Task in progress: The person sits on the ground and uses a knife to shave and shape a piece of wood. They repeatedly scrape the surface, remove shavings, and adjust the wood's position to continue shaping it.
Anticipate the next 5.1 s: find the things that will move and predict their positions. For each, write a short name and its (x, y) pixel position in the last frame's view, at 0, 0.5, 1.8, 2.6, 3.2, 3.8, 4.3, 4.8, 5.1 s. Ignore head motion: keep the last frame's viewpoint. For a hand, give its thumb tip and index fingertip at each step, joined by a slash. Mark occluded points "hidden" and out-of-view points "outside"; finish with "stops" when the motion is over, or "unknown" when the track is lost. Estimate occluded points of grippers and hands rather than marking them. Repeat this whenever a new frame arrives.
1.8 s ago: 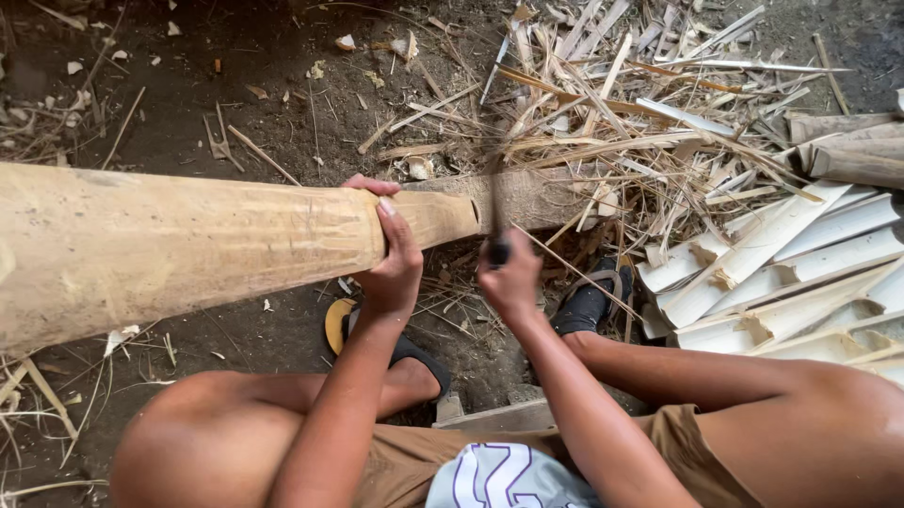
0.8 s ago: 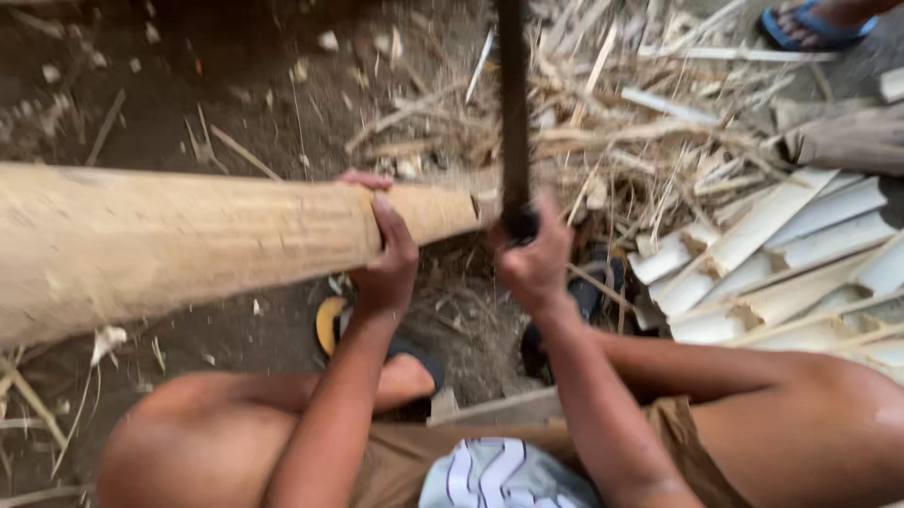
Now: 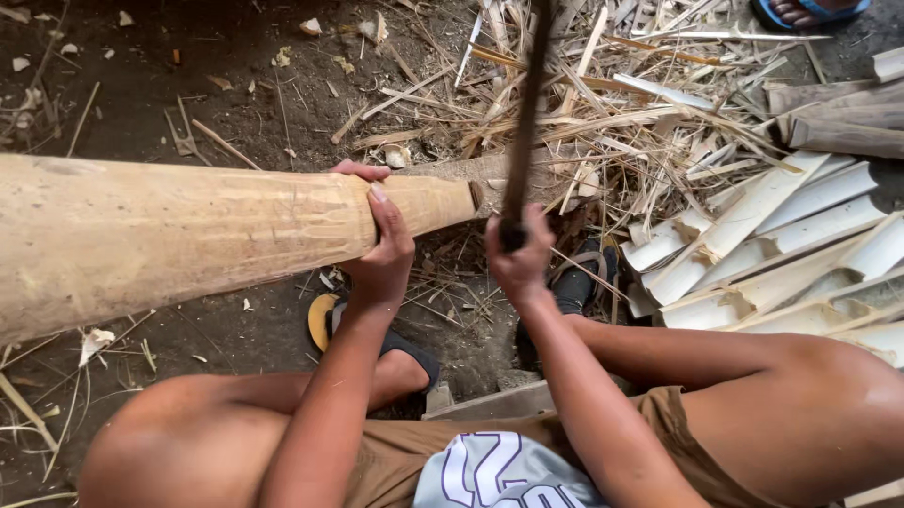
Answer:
machete with black and blue handle: (525, 127) (542, 109) (478, 144) stops
tan split bamboo piece: (261, 226) (265, 213) (621, 166) (778, 204) (823, 182) (817, 175) stops
split bamboo piece with cream inside and greenish skin: (734, 226) (734, 226) (734, 226) (734, 226) (734, 226) (734, 226) (732, 228) (691, 217) (624, 211)
left hand: (378, 186)/(370, 175) (380, 185)/(369, 170) (552, 267)/(555, 238) (708, 200)/(717, 194) (751, 177)/(738, 182) (682, 268)/(674, 265) (683, 268)/(669, 266) (611, 237)/(602, 243) (546, 214)/(541, 215)
right hand: (495, 220)/(506, 222) (498, 220)/(510, 213) (536, 274)/(541, 261) (720, 190)/(717, 232) (791, 174)/(804, 217) (753, 236)/(757, 245) (733, 236)/(735, 240) (713, 253)/(723, 262) (641, 194)/(628, 189)

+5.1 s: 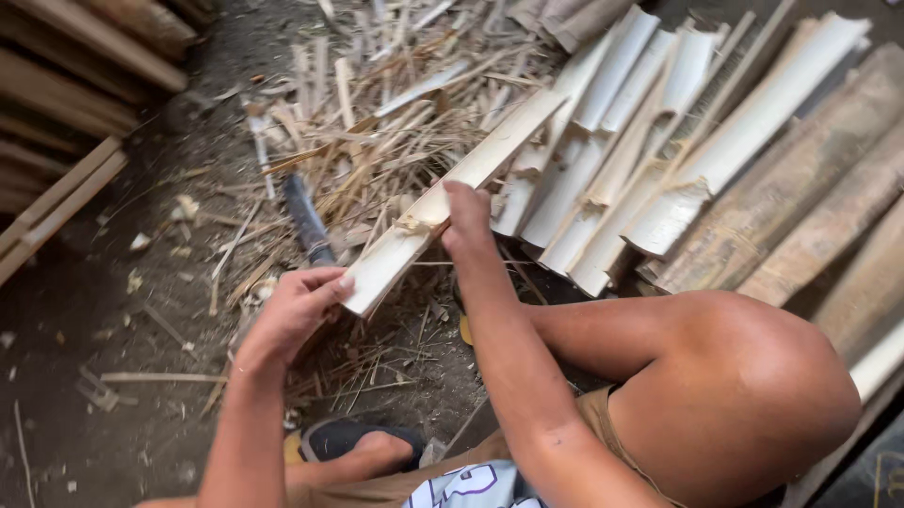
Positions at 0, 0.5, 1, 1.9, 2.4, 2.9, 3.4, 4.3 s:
machete with black and blue handle: (309, 226) (305, 229) (300, 233) (316, 296) (307, 299) (328, 295) (354, 281) (111, 482)
split bamboo piece with cream inside and greenish skin: (455, 195) (207, 281) outside outside outside outside outside outside
left hand: (349, 279)/(357, 276) (157, 342)/(185, 302) outside/(16, 489) outside outside outside outside outside
right hand: (446, 178)/(442, 176) (221, 387)/(204, 327) (299, 326)/(317, 291) (348, 397)/(350, 369) (338, 400)/(332, 382) (357, 382)/(366, 372) (367, 374)/(371, 362) outside

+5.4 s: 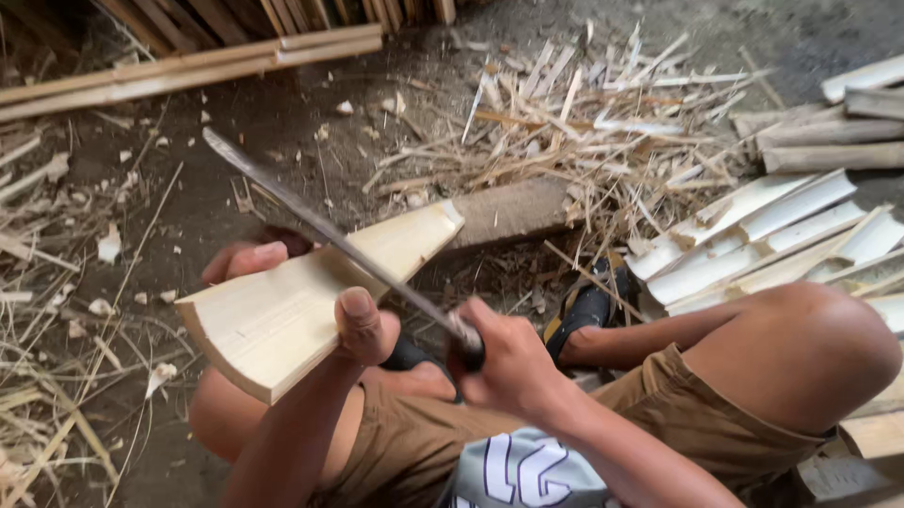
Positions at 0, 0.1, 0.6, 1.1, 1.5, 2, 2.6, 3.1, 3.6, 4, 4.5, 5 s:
machete with black and blue handle: (343, 247) (406, 226) (392, 226) (434, 253) (445, 206) (353, 205) (398, 224) (474, 239) (405, 218) (410, 212) (403, 220) (420, 217)
split bamboo piece with cream inside and greenish skin: (332, 289) (320, 289) (299, 288) (320, 284) (356, 251) (309, 252) (281, 233) (281, 241) (374, 307) (371, 299) (332, 294) (302, 272)
left hand: (350, 291)/(255, 265) (331, 295)/(243, 263) (298, 279)/(201, 263) (316, 267)/(265, 240) (336, 268)/(271, 233) (307, 243)/(225, 233) (254, 230)/(171, 193) (209, 247)/(137, 219) (355, 357)/(273, 343) (348, 351)/(262, 334) (297, 334)/(216, 308) (243, 311)/(162, 275)
right hand: (458, 353)/(461, 329) (451, 321)/(458, 305) (448, 314)/(459, 297) (459, 311)/(472, 297) (478, 276)/(485, 265) (447, 313)/(449, 290) (463, 292)/(462, 271) (496, 292)/(501, 282) (458, 317)/(465, 305) (469, 317)/(469, 300) (469, 319)/(468, 301) (463, 296)/(461, 276)

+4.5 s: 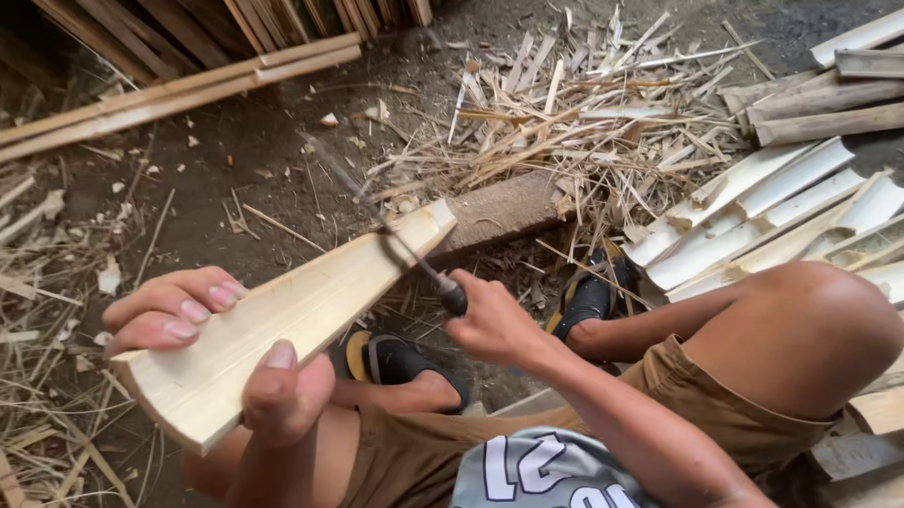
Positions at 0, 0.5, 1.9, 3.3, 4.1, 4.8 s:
machete with black and blue handle: (384, 226) (404, 221) (432, 217) (407, 144) (448, 212) (458, 212)
split bamboo piece with cream inside and greenish skin: (297, 313) (271, 291) (260, 275) (272, 210) (250, 212) (218, 213)
left hand: (262, 357)/(178, 337) (212, 335)/(126, 307) (212, 294)/(140, 262) (251, 180)/(204, 149) (228, 191)/(166, 148) (143, 219)/(86, 176)
right hand: (458, 320)/(456, 302) (452, 297)/(449, 277) (461, 279)/(462, 261) (456, 265)/(463, 248) (471, 265)/(471, 240) (487, 276)/(485, 261)

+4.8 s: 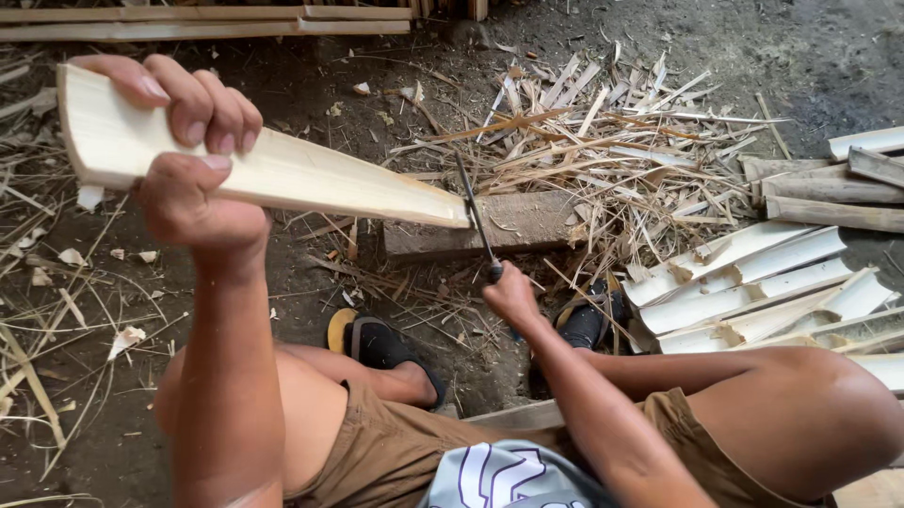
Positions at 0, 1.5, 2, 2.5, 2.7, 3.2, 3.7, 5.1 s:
machete with black and blue handle: (477, 219) (420, 227) (429, 190) (442, 177) (508, 204) (457, 217) (477, 223) (432, 183)
split bamboo piece with cream inside and greenish skin: (282, 169) (265, 220) (246, 157) (265, 153) (253, 151) (249, 169) (281, 164) (307, 163)
left hand: (205, 157)/(163, 98) (172, 191)/(270, 169) (90, 122)/(217, 115) (101, 120)/(220, 102) (53, 116)/(193, 111) (105, 136)/(197, 102) (267, 117)/(235, 94) (289, 135)/(225, 119)
right hand: (491, 289)/(492, 273) (476, 339)/(488, 331) (481, 294)/(492, 286) (488, 275)/(503, 266) (519, 260)/(528, 257) (469, 280)/(477, 275) (483, 289)/(497, 291) (445, 284)/(451, 282)

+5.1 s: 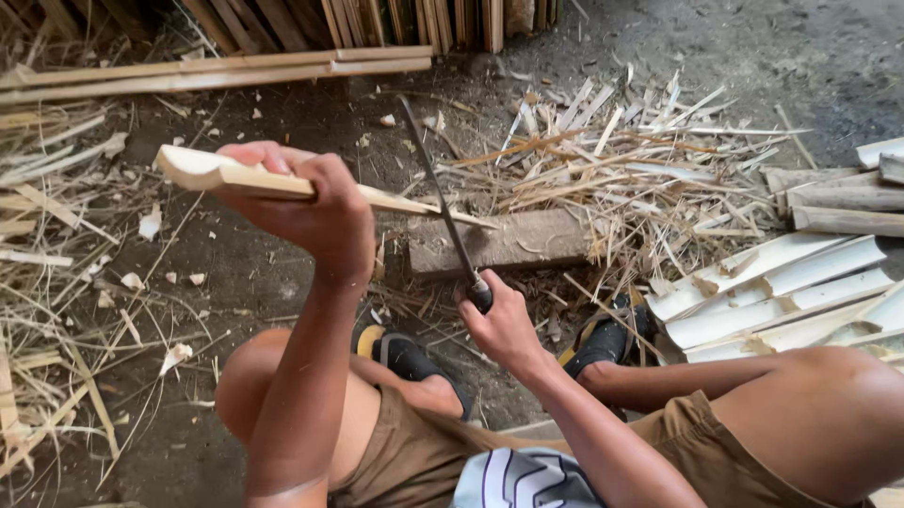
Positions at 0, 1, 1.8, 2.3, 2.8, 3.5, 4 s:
machete with black and blue handle: (442, 205) (474, 242) (501, 234) (514, 139) (482, 190) (516, 149) (495, 199)
split bamboo piece with cream inside and greenish skin: (332, 192) (301, 165) (326, 120) (321, 169) (318, 149) (340, 157) (341, 148)
left hand: (316, 170)/(265, 160) (243, 131)/(126, 138) (378, 128)/(383, 129) (390, 174)/(391, 172) (412, 164)/(403, 154) (429, 168)/(422, 158) (437, 171)/(411, 149)
right hand: (459, 296)/(464, 294) (495, 290)/(507, 282) (503, 296)/(513, 291) (510, 237)/(526, 233) (495, 251)/(500, 244) (510, 242)/(516, 240) (501, 258)/(510, 255)

